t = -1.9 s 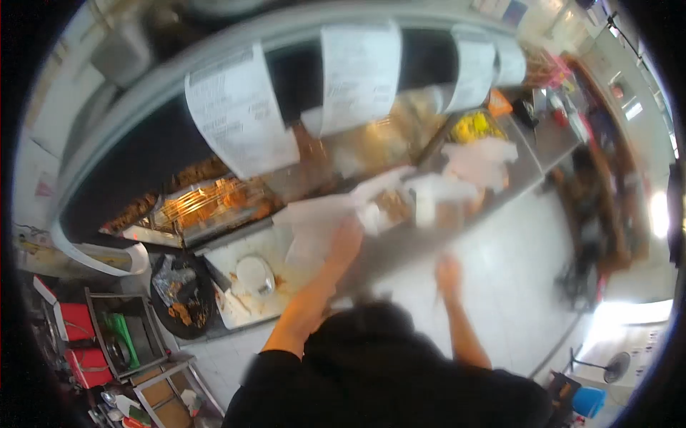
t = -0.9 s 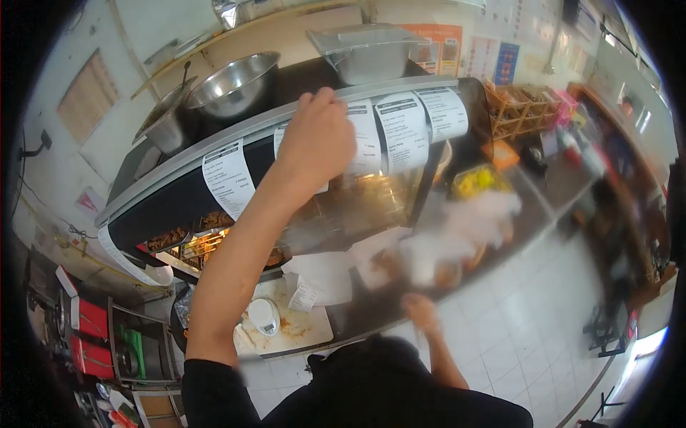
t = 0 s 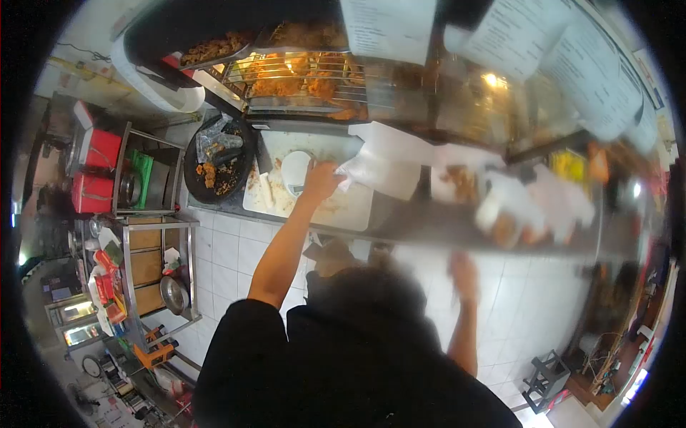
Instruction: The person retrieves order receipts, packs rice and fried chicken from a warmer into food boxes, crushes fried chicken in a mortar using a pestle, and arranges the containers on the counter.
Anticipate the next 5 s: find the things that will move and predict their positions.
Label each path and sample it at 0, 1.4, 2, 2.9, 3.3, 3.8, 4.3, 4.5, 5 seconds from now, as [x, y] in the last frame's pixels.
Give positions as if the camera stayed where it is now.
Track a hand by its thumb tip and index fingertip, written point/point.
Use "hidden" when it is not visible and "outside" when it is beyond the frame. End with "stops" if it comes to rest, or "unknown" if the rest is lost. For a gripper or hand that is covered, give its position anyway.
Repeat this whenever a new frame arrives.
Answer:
long white order receipt: [345, 174] [210, 197] [218, 200] [231, 210] [241, 227] [184, 253] [102, 238] [81, 229] [63, 229]
left hand: [345, 175]/[339, 169] [174, 155]/[196, 143] [189, 163]/[198, 148] [207, 200]/[214, 188] [210, 214]/[219, 206] [163, 252]/[167, 246] [100, 241]/[99, 237] [82, 232]/[83, 227] [67, 234]/[68, 227]
right hand: [454, 261]/[453, 260] [249, 244]/[253, 225] [262, 253]/[270, 236] [428, 223]/[428, 217] [476, 182]/[478, 183] [320, 196]/[325, 184] [186, 213]/[194, 213] [134, 179]/[142, 179] [80, 161]/[79, 156]

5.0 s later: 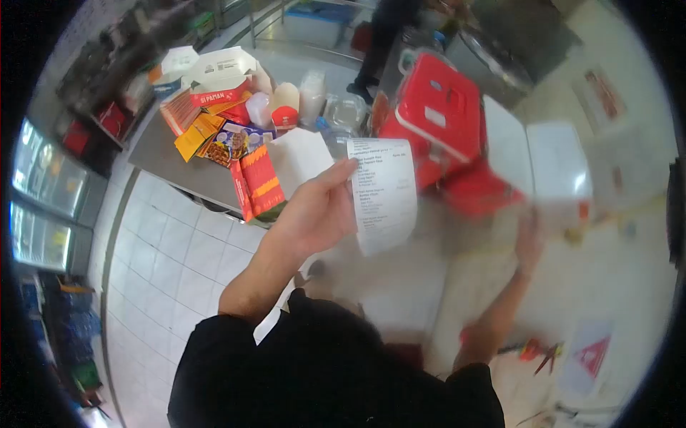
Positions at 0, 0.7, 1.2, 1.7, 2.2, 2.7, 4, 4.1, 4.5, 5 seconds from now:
long white order receipt: [383, 195] [392, 120] [379, 138] [257, 338] [180, 427] outside outside outside outside outside
wrapped white rice portion: hidden hidden hidden hidden [180, 228] hidden outside outside outside hidden
left hand: [351, 160]/[380, 160] [359, 114]/[373, 105] [338, 143]/[352, 123] [208, 355]/[208, 337] outside outside outside outside outside outside
right hand: [522, 219]/[531, 208] [488, 166]/[485, 159] [489, 160]/[486, 152] [537, 119]/[553, 108] [213, 215]/[173, 191] unknown

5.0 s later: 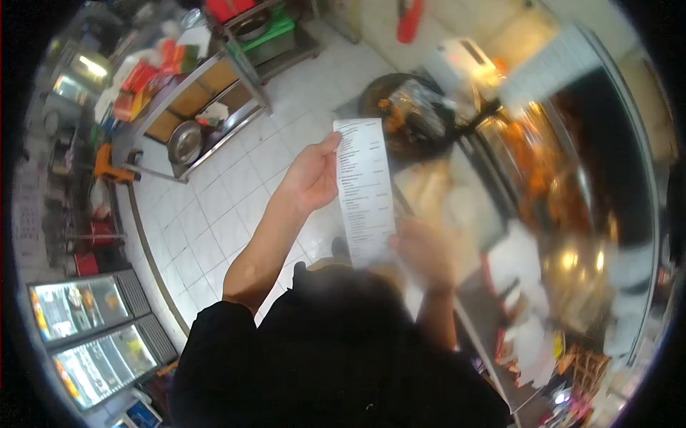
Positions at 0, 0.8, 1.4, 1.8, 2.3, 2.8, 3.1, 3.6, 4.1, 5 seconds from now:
long white order receipt: [364, 190] [245, 16] outside outside outside outside outside outside [394, 85] [490, 255]
wrapped white rice portion: hidden hidden hidden hidden outside outside outside [308, 112] [389, 228] [494, 273]
left hand: [337, 136]/[362, 136] [233, 1]/[248, 2] outside outside outside outside outside outside [405, 46]/[423, 73] [490, 262]/[484, 258]
right hand: [393, 242]/[390, 236] [279, 27]/[277, 23] outside outside outside outside outside [304, 92]/[318, 99] [386, 235]/[398, 230] [488, 275]/[495, 273]

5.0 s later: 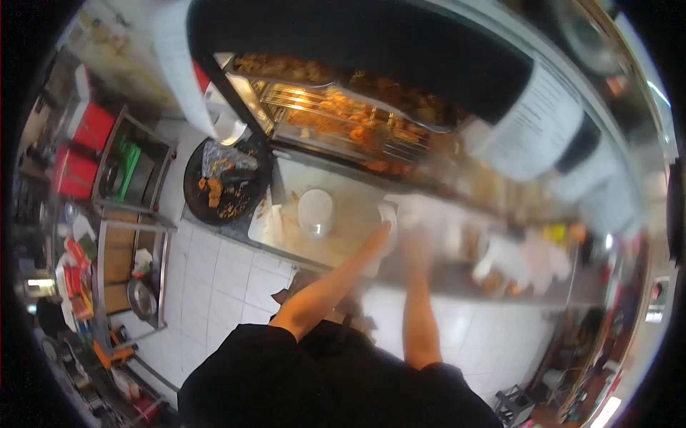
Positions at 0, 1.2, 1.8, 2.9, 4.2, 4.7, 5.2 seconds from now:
long white order receipt: [387, 223] [209, 251] [215, 257] [204, 265] [197, 275] [241, 259] [353, 240]
fried chicken piece: hidden [326, 115] [318, 141] [302, 145] stops
fried chicken piece: hidden hidden hidden [338, 110] [429, 234] stops
dark stone pestle: hidden [231, 175] [231, 175] [231, 175] [231, 173] [352, 254] [458, 233]
left hand: [390, 229]/[385, 228] [197, 239]/[212, 235] [202, 241]/[217, 239] [189, 250]/[203, 244] [181, 261]/[197, 255] [222, 247]/[242, 241] [316, 217]/[366, 212]
right hand: [408, 235]/[415, 227] [309, 122]/[331, 108] [301, 152]/[332, 140] [320, 129]/[326, 124] [241, 176]/[237, 165] [344, 263]/[357, 245] [453, 240]/[462, 225]

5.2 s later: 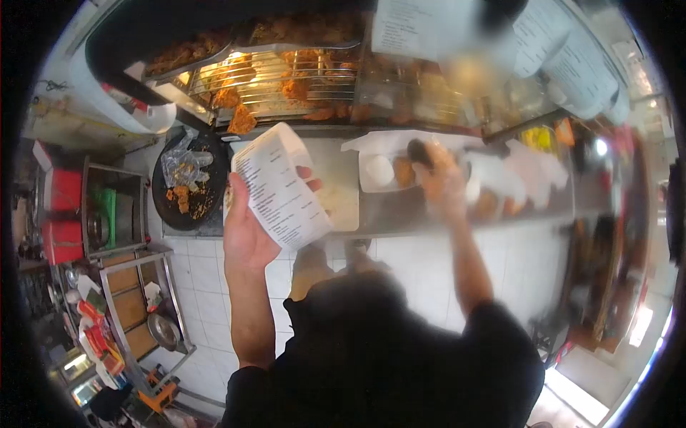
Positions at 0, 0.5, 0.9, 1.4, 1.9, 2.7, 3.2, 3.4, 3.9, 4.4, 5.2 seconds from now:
long white order receipt: [279, 187] [260, 209] [241, 213] [176, 231] [140, 250] [147, 236] [156, 316] [154, 321] [137, 333] [120, 290] [118, 265]
dark stone pestle: [421, 155] [400, 163] [398, 162] [395, 172] [239, 186] hidden hidden hidden hidden hidden hidden
crumpled clear plastic glove: [184, 164] [184, 164] [184, 164] [184, 164] [184, 164] [184, 164] [184, 164] [184, 164] [177, 165] [181, 133] [197, 108]
flat fried chicken piece: [181, 197] [181, 197] [181, 197] [181, 197] [181, 197] [181, 197] [181, 197] [181, 197] [167, 191] [165, 148] [179, 139]
left hand: [230, 175]/[286, 153] [216, 198]/[270, 182] [197, 206]/[244, 188] [140, 229]/[175, 199] [109, 245]/[124, 218] [117, 234]/[133, 207] [133, 323]/[134, 299] [136, 330]/[137, 311] [124, 336]/[128, 324] [107, 292]/[114, 280] [103, 263]/[112, 253]
right hand: [418, 164]/[424, 145] [404, 172]/[409, 163] [394, 170]/[399, 160] [404, 164]/[405, 151] [244, 183]/[240, 176] [287, 219]/[289, 209] [227, 226]/[224, 219] [178, 224]/[178, 210] [157, 199]/[160, 195] [154, 158]/[153, 146] [167, 141]/[169, 140]

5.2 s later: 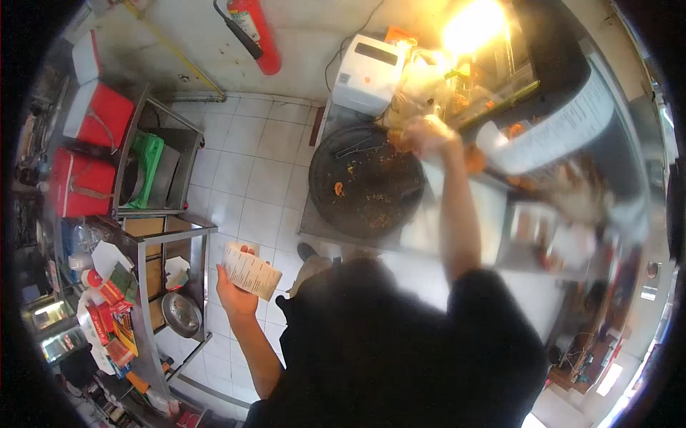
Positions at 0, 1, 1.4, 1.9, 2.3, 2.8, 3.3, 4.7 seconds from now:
long white order receipt: [253, 271] [242, 271] [247, 271] [243, 272] [252, 265] [257, 263] [258, 265] [254, 285]
dark stone pestle: hidden hidden [391, 168] [349, 172] [352, 157] [354, 167] [351, 167] [397, 157]
flat fried chicken piece: [399, 138] [357, 179] [358, 186] stops
left hand: [218, 264]/[236, 249] [208, 263]/[227, 248] [215, 263]/[232, 246] [212, 267]/[228, 249] [222, 257]/[240, 241] [228, 256]/[246, 242] [229, 258]/[248, 244] [230, 286]/[239, 270]
right hand: [405, 139]/[404, 138] [364, 191]/[363, 168] [395, 187]/[386, 163] [345, 188]/[349, 166] [347, 170]/[354, 152] [349, 174]/[358, 162] [346, 178]/[353, 165] [395, 160]/[403, 152]

